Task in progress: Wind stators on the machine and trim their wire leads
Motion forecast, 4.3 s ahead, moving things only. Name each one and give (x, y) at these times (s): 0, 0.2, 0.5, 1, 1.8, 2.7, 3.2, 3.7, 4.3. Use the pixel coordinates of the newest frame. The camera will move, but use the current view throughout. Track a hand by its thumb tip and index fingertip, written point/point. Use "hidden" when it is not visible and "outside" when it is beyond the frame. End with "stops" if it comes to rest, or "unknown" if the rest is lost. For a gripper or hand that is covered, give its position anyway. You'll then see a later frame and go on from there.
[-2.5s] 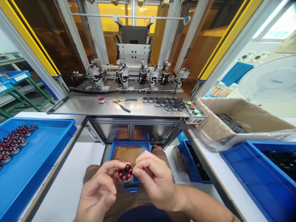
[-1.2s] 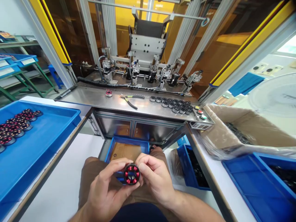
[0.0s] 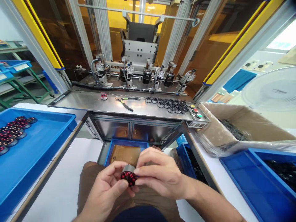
stator with red windings: (129, 176) (132, 172) (116, 185) (118, 179) (119, 180) (127, 176) (121, 165) (121, 172) (131, 178)
left hand: (127, 180)/(130, 168) (127, 185)/(127, 169) (90, 220)/(104, 176) (116, 200)/(119, 176) (95, 185)/(109, 162) (128, 189)/(120, 169) (124, 177)/(115, 167) (123, 185)/(114, 175) (133, 195)/(130, 165)
right hand: (138, 186)/(134, 177) (139, 176)/(131, 178) (134, 177)/(127, 186) (132, 180)/(126, 188) (134, 173)/(132, 178) (139, 171)/(138, 177) (130, 176)/(133, 189) (141, 175)/(121, 186) (132, 186)/(133, 168)

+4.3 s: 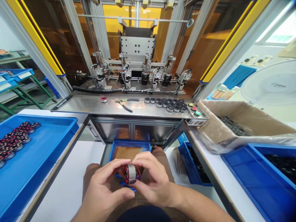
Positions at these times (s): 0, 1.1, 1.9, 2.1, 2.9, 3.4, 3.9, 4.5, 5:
stator with red windings: (130, 174) (131, 175) (121, 181) (113, 185) (92, 161) (95, 166) (101, 163) (111, 167) (111, 168)
wire cutters with green and black handles: (122, 102) (122, 102) (122, 102) (122, 102) (122, 103) (127, 104) (146, 143) (133, 185) (134, 186)
left hand: (132, 189)/(129, 163) (128, 182)/(136, 167) (118, 187)/(123, 174) (112, 191)/(115, 179) (86, 163)/(87, 155) (90, 165)/(90, 160) (101, 165)/(100, 155) (113, 170)/(110, 157) (113, 171)/(109, 159)
right hand: (132, 182)/(131, 164) (139, 186)/(143, 180) (128, 192)/(130, 187) (128, 191)/(129, 186) (120, 109)/(122, 101) (126, 107)/(128, 106) (146, 155)/(140, 139) (138, 201)/(125, 172) (139, 199)/(124, 177)

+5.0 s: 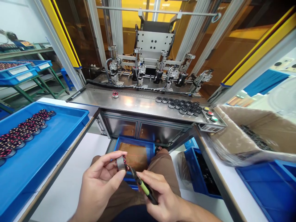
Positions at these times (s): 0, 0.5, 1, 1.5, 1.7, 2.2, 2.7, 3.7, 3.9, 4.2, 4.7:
stator with red windings: (122, 164) (122, 168) (124, 168) (124, 173) (125, 175) (126, 176) (122, 175) (122, 174) stops
wire cutters with green and black handles: (143, 186) (143, 188) (143, 186) (143, 188) (143, 190) (148, 178) (156, 193) (148, 197) (148, 196) (148, 196) (148, 185)
left hand: (124, 168)/(121, 155) (118, 168)/(119, 165) (122, 171)/(124, 167) (120, 175)/(122, 171) (122, 179)/(126, 175) (121, 182)/(123, 174) (119, 176)/(123, 172) (116, 181)/(119, 174) (116, 182)/(118, 173) (115, 181)/(118, 172) (116, 178)/(120, 171)
right hand: (147, 200)/(134, 175) (146, 204)/(136, 173) (147, 200)/(133, 173) (144, 205)/(135, 171) (143, 205)/(136, 173) (146, 192)/(137, 169) (160, 219)/(144, 181) outside/(135, 186) outside/(133, 191) outside/(132, 193) (156, 215)/(141, 198)

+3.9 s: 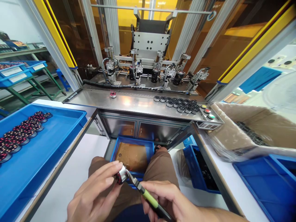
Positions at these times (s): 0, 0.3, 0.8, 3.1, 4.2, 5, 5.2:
stator with red windings: (121, 175) (121, 175) (121, 173) (56, 178) (64, 176) (35, 179) (31, 135)
wire cutters with green and black handles: (148, 195) (147, 196) (148, 184) hidden hidden hidden (142, 108)
left hand: (115, 182)/(116, 174) (114, 182)/(117, 173) (115, 179)/(119, 172) (55, 183)/(40, 167) (65, 181)/(48, 167) (35, 177)/(25, 166) (37, 133)/(25, 129)
right hand: outside/(132, 191) outside/(132, 193) (156, 213)/(141, 197) unknown

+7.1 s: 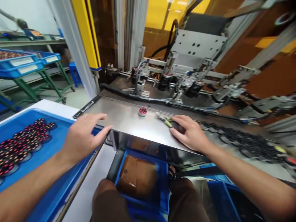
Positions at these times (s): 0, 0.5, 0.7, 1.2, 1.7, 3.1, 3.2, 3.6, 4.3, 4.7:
stator with red windings: (142, 112) (143, 112) (158, 138) hidden hidden hidden hidden hidden hidden hidden
wire cutters with green and black handles: (168, 122) (170, 123) (183, 128) (239, 170) stops
left hand: (109, 128)/(106, 117) (148, 111)/(146, 104) (165, 145)/(154, 119) unknown
right hand: (172, 128)/(170, 120) (172, 130)/(170, 122) (181, 139)/(179, 126) unknown

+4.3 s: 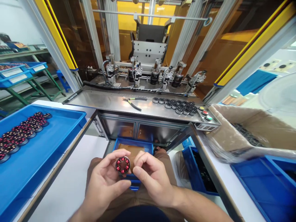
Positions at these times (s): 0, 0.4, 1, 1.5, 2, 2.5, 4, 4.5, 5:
stator with red windings: (123, 165) (125, 173) (123, 172) (123, 173) (118, 170) (120, 175) (124, 179) (130, 175) (128, 173)
left hand: (129, 178)/(125, 155) (127, 178)/(123, 164) (125, 176)/(123, 163) (126, 177)/(123, 163) (123, 173)/(119, 160) (123, 178)/(122, 164) (125, 186)/(129, 166) (131, 186)/(135, 165) (132, 180)/(125, 166)
right hand: (135, 169)/(138, 174) (131, 177)/(135, 171) (134, 178)/(136, 160) (135, 157)/(136, 164) (132, 170)/(135, 175) (132, 169)/(133, 175) (131, 202)/(125, 177) (138, 190)/(134, 182) (141, 175)/(136, 176)

